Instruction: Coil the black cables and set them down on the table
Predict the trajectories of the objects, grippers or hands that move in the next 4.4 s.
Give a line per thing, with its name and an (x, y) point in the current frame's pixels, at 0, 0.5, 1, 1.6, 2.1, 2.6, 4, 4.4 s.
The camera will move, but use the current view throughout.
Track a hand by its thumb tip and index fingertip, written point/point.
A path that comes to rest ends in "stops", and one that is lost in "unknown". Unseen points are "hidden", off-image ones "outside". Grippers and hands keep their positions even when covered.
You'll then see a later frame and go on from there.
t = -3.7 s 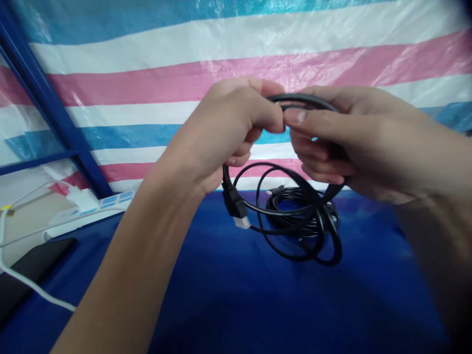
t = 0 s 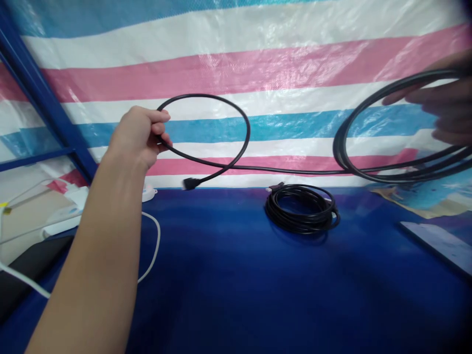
thick black HDMI cable: (324, 148) (320, 167) (278, 211) (262, 146) (262, 195) (264, 196) (130, 144) (209, 153)
left hand: (178, 120)/(167, 115) (206, 185)/(205, 180) (300, 109)/(282, 147) (245, 68)/(240, 89) (288, 135)/(295, 142) (261, 103)/(290, 142) unknown

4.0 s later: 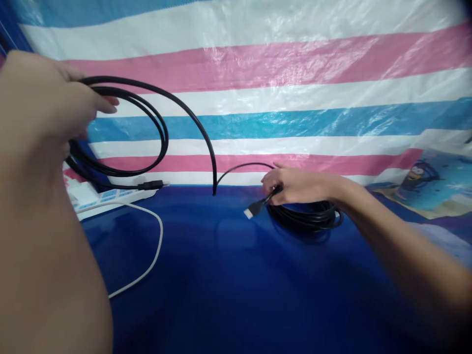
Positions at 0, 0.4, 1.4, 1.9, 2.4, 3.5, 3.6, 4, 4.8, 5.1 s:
thick black HDMI cable: (133, 138) (215, 149) (265, 151) (268, 164) (299, 99) (321, 79) (318, 80) (278, 149) (266, 170) (272, 160)
right hand: (269, 203)/(271, 205) (256, 191)/(235, 164) (279, 137)/(276, 133) (278, 125)/(309, 135) (329, 67)/(319, 85) (344, 76)/(338, 76) (327, 86)/(322, 81) (285, 138)/(296, 144) (286, 148)/(285, 146) (279, 137)/(293, 144)

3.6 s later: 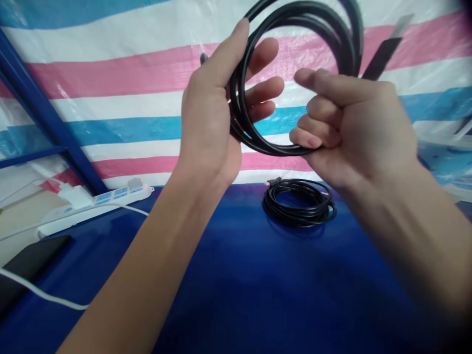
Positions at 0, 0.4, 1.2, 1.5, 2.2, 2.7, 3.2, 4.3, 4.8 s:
thick black HDMI cable: (294, 77) (260, 146) (250, 167) (254, 157) (265, 168) (259, 159) (266, 149) (275, 201) (278, 209)
left hand: (241, 15)/(252, 51) (267, 122)/(253, 127) (299, 138)/(267, 147) (284, 95)/(276, 123) (265, 154)/(269, 133) (251, 131)/(259, 122) (244, 138)/(263, 106) (264, 149)/(272, 148) (262, 181)/(261, 179)
right hand: (305, 82)/(300, 77) (267, 135)/(277, 141) (271, 145)/(268, 143) (260, 135)/(274, 141) (267, 148)/(267, 156) (259, 140)/(273, 140) (268, 105)/(299, 148) (273, 211)/(268, 206) unknown

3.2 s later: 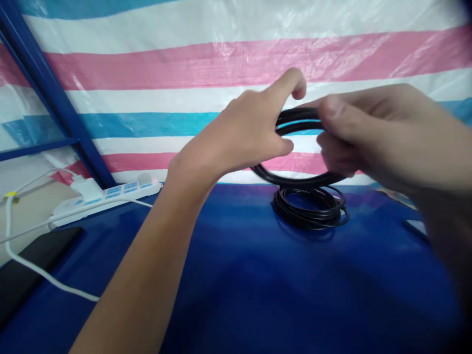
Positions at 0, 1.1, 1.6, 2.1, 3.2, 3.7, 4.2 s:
thick black HDMI cable: (302, 148) (296, 202) (297, 210) (289, 219) (286, 229) (294, 231) (312, 194)
left hand: (278, 136)/(297, 104) (302, 148)/(304, 147) (282, 181)/(279, 179) (279, 204)/(270, 200) (253, 199)/(250, 193) (278, 207)/(262, 198) (308, 175)/(298, 172)
right hand: (317, 102)/(335, 149) (296, 211)/(287, 206) unknown

